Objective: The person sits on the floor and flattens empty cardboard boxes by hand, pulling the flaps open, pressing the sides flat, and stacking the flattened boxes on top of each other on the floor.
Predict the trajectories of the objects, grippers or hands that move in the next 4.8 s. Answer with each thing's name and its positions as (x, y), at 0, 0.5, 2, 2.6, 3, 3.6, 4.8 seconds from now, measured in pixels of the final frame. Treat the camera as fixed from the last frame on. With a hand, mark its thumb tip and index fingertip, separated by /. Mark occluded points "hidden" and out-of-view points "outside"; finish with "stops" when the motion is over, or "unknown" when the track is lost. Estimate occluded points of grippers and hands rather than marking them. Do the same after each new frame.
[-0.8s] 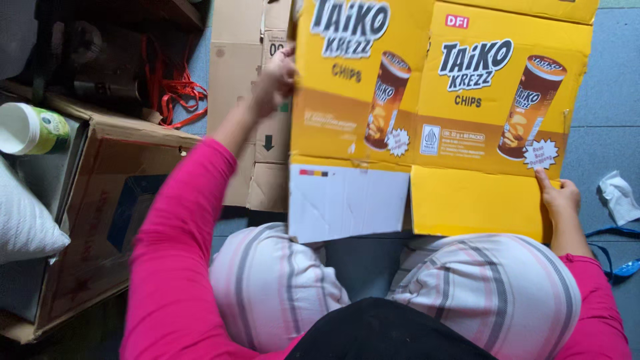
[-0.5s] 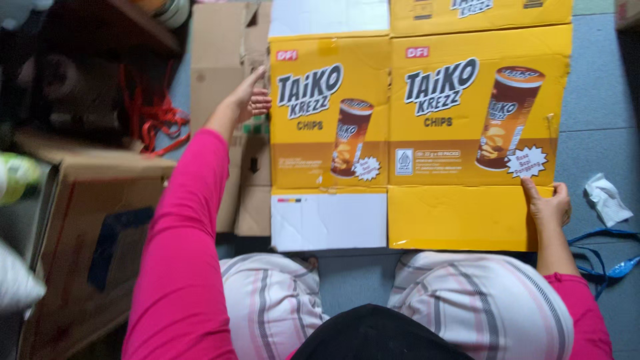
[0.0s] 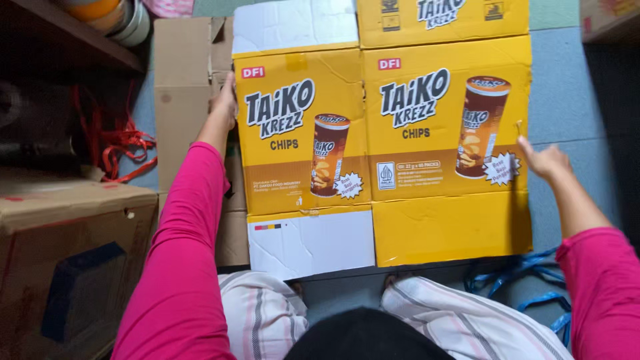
flattened yellow Taiko chips box: (378, 125) (380, 131) (353, 140) (348, 137) (338, 116) stops
left hand: (235, 55)/(239, 83) (211, 46)/(260, 82) (228, 136)/(200, 131) (232, 136)/(198, 137) (312, 210)/(295, 136) (345, 198)/(339, 195) unknown
right hand: (509, 127)/(540, 144) (532, 79)/(537, 95) (477, 135)/(486, 133) (461, 142)/(487, 136) (399, 167)/(434, 132) (403, 162)/(403, 168) unknown

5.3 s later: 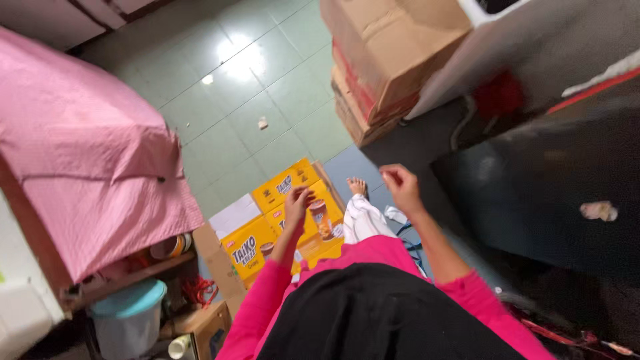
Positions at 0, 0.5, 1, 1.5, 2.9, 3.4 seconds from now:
plain brown cardboard box with folded flaps: (395, 42) (395, 42) (380, 62) (377, 65) (330, 222) (308, 234)
left hand: (310, 181)/(310, 178) (368, 54)/(342, 78) (366, 63)/(344, 83) (361, 86)/(336, 85) (288, 305)/(286, 298) (272, 269)/(267, 264)
right hand: (382, 174)/(379, 169) (399, 72)/(409, 52) (390, 77)/(408, 66) (364, 76)/(387, 67) (335, 273)/(341, 255) (314, 255)/(313, 242)

